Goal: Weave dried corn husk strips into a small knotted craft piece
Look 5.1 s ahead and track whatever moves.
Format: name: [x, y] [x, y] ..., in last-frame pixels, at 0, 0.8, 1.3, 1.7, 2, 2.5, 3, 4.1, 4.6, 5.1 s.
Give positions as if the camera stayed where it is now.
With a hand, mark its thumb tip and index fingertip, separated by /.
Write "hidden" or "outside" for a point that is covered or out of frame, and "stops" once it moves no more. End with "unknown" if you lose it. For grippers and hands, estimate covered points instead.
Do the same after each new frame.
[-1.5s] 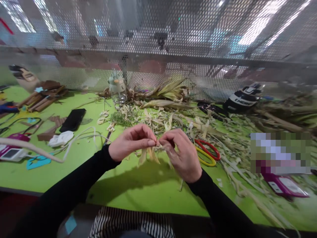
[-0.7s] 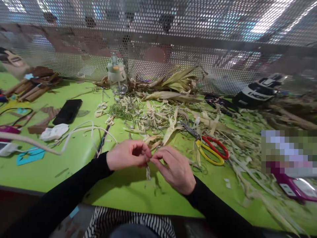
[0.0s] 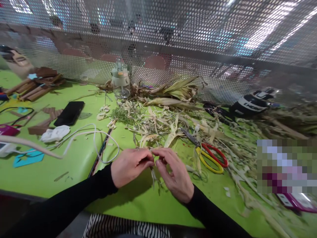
knotted corn husk piece: [152, 159] [152, 162] [155, 164] [155, 161] [153, 159] [155, 159] [158, 162] [158, 164] [156, 163] [156, 159]
left hand: [153, 162]/[151, 164] [155, 162]/[149, 158] [155, 165]/[153, 161] [155, 161]/[153, 160] [148, 161]/[152, 159] [149, 161]/[156, 161] [153, 170]/[161, 164] [151, 165]/[161, 160] [146, 162]/[158, 161] [149, 161]/[153, 161]
right hand: [158, 160]/[152, 154] [153, 167]/[153, 165] [155, 167]/[153, 162] [155, 165]/[155, 164] [157, 163]/[153, 165] [160, 159]/[153, 155] [157, 160]/[153, 161] [155, 164]/[155, 167] [158, 163]/[155, 167] [163, 160]/[161, 164]

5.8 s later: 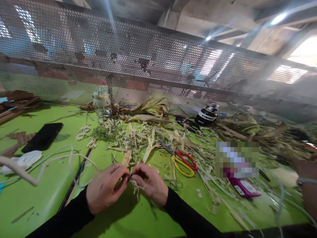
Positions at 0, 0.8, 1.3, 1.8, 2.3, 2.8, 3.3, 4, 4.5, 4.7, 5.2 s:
left hand: [125, 177]/[128, 178] [128, 173]/[128, 174] [127, 173]/[129, 172] [129, 171]/[127, 178] [128, 167]/[129, 170] [130, 174]/[123, 172] [130, 182]/[127, 179] [129, 174]/[125, 172] [132, 180]/[128, 175] [131, 180]/[127, 179] [132, 186]/[129, 185]
right hand: [131, 177]/[131, 177] [133, 173]/[132, 174] [130, 181]/[130, 175] [131, 181]/[135, 187] [133, 176]/[135, 185] [133, 175]/[134, 182] [132, 178]/[133, 183] [132, 173]/[130, 170] [130, 178]/[131, 180] stops

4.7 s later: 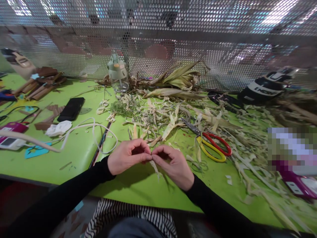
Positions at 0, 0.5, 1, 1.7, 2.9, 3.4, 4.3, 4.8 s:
knotted corn husk piece: [152, 157] [153, 159] [150, 159] [151, 157] [153, 159] [151, 148] [162, 131] [165, 135]
left hand: [153, 157]/[148, 155] [153, 163]/[150, 161] [152, 156]/[144, 153] [144, 155]/[149, 156] [140, 157]/[151, 155] [140, 147]/[148, 144] [157, 138]/[158, 128] [165, 113]/[163, 114]
right hand: [151, 155]/[152, 157] [154, 156]/[152, 156] [155, 160]/[151, 160] [150, 155]/[150, 159] [151, 157]/[150, 159] [157, 154]/[155, 156] [166, 132]/[165, 134] [172, 143]/[172, 151]

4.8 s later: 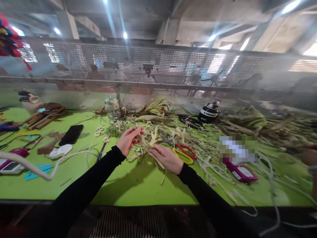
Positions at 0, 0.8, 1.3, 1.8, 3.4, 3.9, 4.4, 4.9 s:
knotted corn husk piece: [145, 143] [156, 143] [153, 143] [155, 148] [139, 138] [146, 140] [149, 143] [144, 144]
red and yellow handled scissors: [181, 150] [181, 150] [181, 150] [181, 150] [171, 150] [167, 150] [167, 157] [178, 152]
left hand: [143, 128]/[143, 130] [156, 145]/[155, 150] [153, 148]/[152, 157] [160, 152]/[158, 155] [138, 135]/[142, 141] [143, 138]/[146, 146] [146, 142]/[148, 149] [145, 140]/[149, 140]
right hand: [150, 148]/[151, 155] [165, 142]/[159, 141] [158, 140]/[151, 146] [152, 146]/[154, 155] [166, 157]/[168, 155] [160, 157]/[162, 156] [161, 157]/[171, 163] [177, 153]/[181, 153]

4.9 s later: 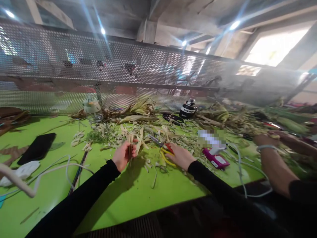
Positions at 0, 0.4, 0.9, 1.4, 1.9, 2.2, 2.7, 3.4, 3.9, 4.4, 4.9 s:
knotted corn husk piece: [131, 147] [133, 147] [134, 145] [135, 149] [133, 148] [133, 148] [132, 148] [138, 138] [137, 148] [134, 148] [134, 150]
left hand: [132, 142]/[137, 142] [134, 139]/[136, 137] [135, 146]/[134, 146] [137, 150]/[136, 153] [134, 148]/[133, 154] [134, 148]/[133, 155] [133, 147]/[132, 153] [139, 127]/[138, 131] [137, 148]/[133, 153] [135, 148]/[132, 152] [135, 147]/[130, 152]
right hand: [165, 152]/[168, 151] [132, 151]/[134, 155] [132, 150]/[135, 154] [135, 147]/[136, 150] [135, 146]/[135, 148] [134, 146]/[135, 150] [133, 145]/[135, 151] [142, 139]/[140, 143] [138, 142]/[140, 145] [134, 146]/[136, 147] [134, 146]/[137, 148]

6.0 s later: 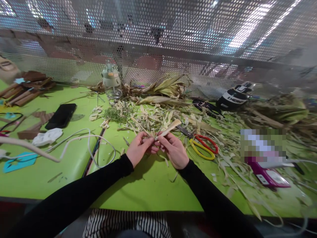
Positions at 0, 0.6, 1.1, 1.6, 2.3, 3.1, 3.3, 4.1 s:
right hand: [159, 136]/[158, 135] [157, 139]/[157, 143] [159, 136]/[161, 141] [157, 141]/[158, 143] [157, 142]/[155, 142] [157, 140]/[157, 137] [158, 141]/[158, 142] [157, 141]/[152, 138]

